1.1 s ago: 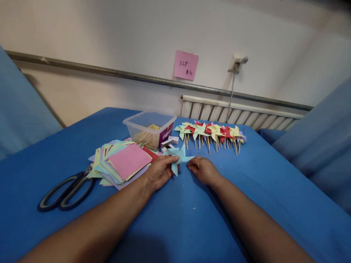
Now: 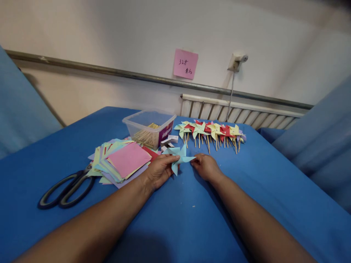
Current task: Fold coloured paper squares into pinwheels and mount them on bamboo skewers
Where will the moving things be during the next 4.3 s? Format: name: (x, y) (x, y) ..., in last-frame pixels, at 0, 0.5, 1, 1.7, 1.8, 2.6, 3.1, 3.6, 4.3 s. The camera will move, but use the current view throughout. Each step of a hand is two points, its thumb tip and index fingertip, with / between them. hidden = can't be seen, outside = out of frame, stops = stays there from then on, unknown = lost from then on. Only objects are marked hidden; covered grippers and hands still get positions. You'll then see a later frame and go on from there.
small metal thumbtack: hidden hidden (191, 155) (185, 161) (185, 162) (186, 161) (186, 161) (186, 161) hidden
left hand: (181, 158)/(180, 158) (183, 160)/(182, 160) (183, 159)/(181, 156) (187, 163)/(186, 158) (187, 163)/(186, 159) (186, 162)/(184, 162) (187, 162)/(185, 161) (186, 163)/(184, 160) (183, 164)/(183, 163)

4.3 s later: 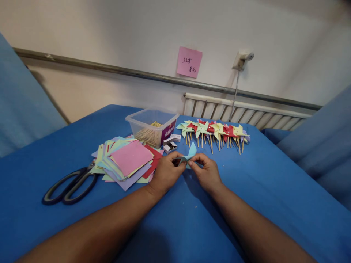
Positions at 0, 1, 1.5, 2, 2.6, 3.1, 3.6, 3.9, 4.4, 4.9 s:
right hand: (190, 162)/(190, 164) (187, 163)/(190, 161) (188, 163)/(189, 160) (188, 162)/(187, 159) stops

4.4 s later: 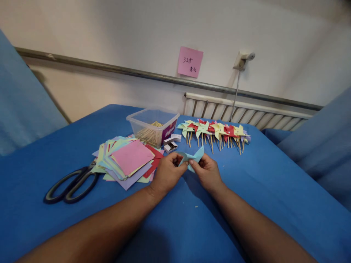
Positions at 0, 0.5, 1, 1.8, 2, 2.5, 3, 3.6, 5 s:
light blue paper pinwheel: (192, 158) (191, 158) (191, 158) (190, 157) (190, 157) (196, 154) (187, 151) (184, 157) (192, 165)
left hand: (189, 162)/(187, 161) (189, 161)/(187, 161) (190, 161)/(186, 162) (190, 160)/(186, 162) (190, 160)/(186, 162) (186, 160)/(184, 153) (192, 162)/(192, 153) (187, 159)/(183, 158) (189, 170)/(188, 168)
right hand: (190, 161)/(189, 157) (190, 161)/(189, 157) (190, 162)/(189, 159) (189, 161)/(188, 160) (189, 161)/(188, 157) (195, 156)/(196, 157) (189, 168)/(185, 157) (190, 164)/(187, 163) (177, 128)/(175, 127)

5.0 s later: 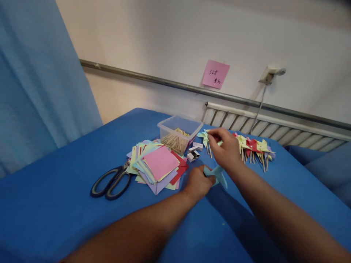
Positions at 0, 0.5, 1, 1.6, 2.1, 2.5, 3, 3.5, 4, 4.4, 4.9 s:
light blue paper pinwheel: (217, 175) (215, 179) (217, 178) (203, 157) (213, 165) (214, 167) (214, 168) stops
bamboo skewer: hidden hidden (177, 120) (213, 181) (224, 208) (227, 204) (230, 205) (217, 199) stops
left hand: (214, 179)/(213, 177) (214, 183)/(212, 183) (214, 182)/(213, 180) (206, 159)/(203, 160) (215, 167)/(209, 169) (215, 169)/(211, 173) (216, 169)/(211, 171) (217, 169)/(212, 173) (219, 172)/(213, 172) stops

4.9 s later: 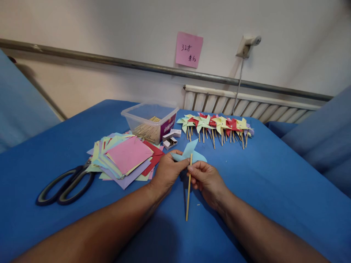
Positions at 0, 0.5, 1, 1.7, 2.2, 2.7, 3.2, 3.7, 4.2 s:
light blue paper pinwheel: (189, 156) (189, 155) (189, 155) (189, 154) (189, 154) (189, 154) (189, 152) (185, 149) (185, 149)
bamboo skewer: (189, 187) (190, 187) (191, 186) (192, 185) (190, 185) (190, 181) (191, 180) (192, 172) (186, 176)
left hand: (192, 159)/(185, 159) (193, 160)/(185, 159) (192, 159)/(185, 159) (193, 160)/(187, 157) (193, 160)/(187, 157) (192, 157)/(186, 154) (192, 157)/(186, 154) (187, 151)/(182, 150) (187, 152)/(181, 149)
right hand: (188, 167)/(190, 172) (187, 168)/(191, 173) (188, 167)/(193, 174) (189, 166)/(193, 172) (188, 168)/(192, 171) (200, 156)/(201, 152) (191, 163)/(191, 161) (189, 163)/(191, 167) (185, 167)/(189, 176)

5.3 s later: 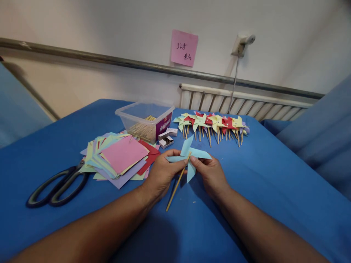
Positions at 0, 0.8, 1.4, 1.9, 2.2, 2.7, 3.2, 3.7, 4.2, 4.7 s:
light blue paper pinwheel: (189, 156) (190, 158) (191, 158) (194, 157) (193, 160) (194, 159) (194, 148) (194, 151) (198, 152) (190, 157)
bamboo skewer: (179, 183) (177, 177) (176, 179) (177, 187) (181, 189) (184, 194) (185, 176) (184, 178) (186, 178) (194, 188)
left hand: (192, 159)/(185, 157) (192, 162)/(186, 158) (192, 161)/(185, 158) (195, 164)/(193, 162) (196, 165)/(192, 159) (185, 155)/(191, 154) (196, 164)/(198, 171) (196, 164)/(197, 173) (201, 169)/(198, 177) (188, 155)/(188, 153)
right hand: (190, 158)/(189, 154) (193, 157)/(192, 156) (192, 157)/(191, 156) (196, 155)/(194, 155) (195, 157)/(190, 156) (196, 155)/(189, 157) (199, 153)/(197, 157) (196, 156)/(197, 154) (194, 159)/(197, 151) (189, 165)/(190, 159)

